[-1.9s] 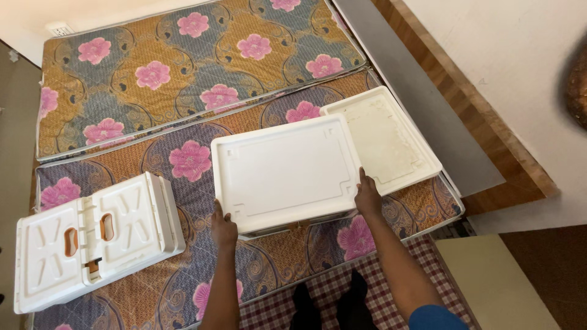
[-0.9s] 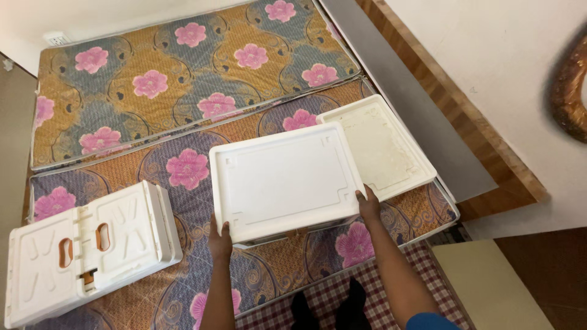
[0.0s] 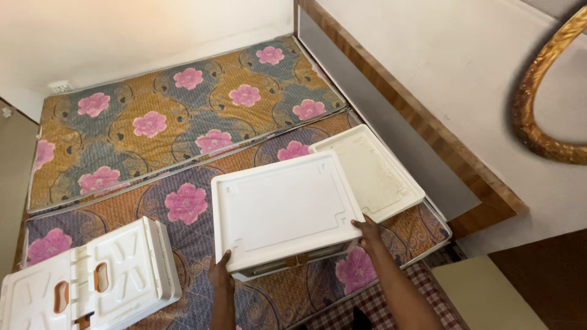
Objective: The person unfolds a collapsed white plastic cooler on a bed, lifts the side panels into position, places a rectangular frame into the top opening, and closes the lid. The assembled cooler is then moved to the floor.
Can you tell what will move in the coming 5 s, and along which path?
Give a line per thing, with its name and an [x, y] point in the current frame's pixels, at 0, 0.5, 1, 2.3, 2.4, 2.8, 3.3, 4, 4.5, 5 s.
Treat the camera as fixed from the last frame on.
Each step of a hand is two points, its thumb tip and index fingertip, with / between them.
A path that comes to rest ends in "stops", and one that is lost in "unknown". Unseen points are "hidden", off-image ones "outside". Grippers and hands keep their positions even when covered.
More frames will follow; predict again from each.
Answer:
white plastic cooler box with lid and brown door handles: [285, 215] [299, 203] [351, 207] outside outside outside outside outside outside outside
left hand: [229, 252]/[223, 246] [227, 243]/[226, 233] [263, 238]/[264, 220] outside/[449, 329] outside/[461, 327] outside outside outside outside outside
right hand: [351, 219]/[358, 212] [375, 222]/[375, 206] [442, 261]/[444, 237] outside outside outside outside outside outside outside

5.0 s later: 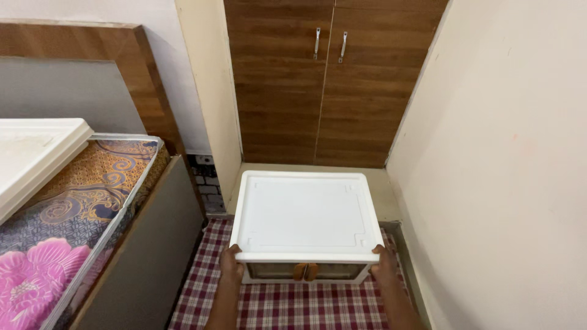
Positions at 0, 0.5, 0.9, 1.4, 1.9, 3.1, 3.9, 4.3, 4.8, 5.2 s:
white plastic cooler box with lid and brown door handles: [306, 225] [304, 227] [304, 236] [302, 234] [286, 232] stops
left hand: [240, 249]/[239, 237] [239, 252]/[238, 239] [237, 254]/[236, 246] [235, 248]/[227, 239] [244, 227]/[237, 217] [216, 122]/[236, 119] outside unknown
right hand: [373, 244]/[371, 230] [373, 247]/[373, 236] [374, 249]/[375, 245] [370, 247]/[374, 239] [344, 234]/[361, 218] [361, 96]/[359, 103] unknown

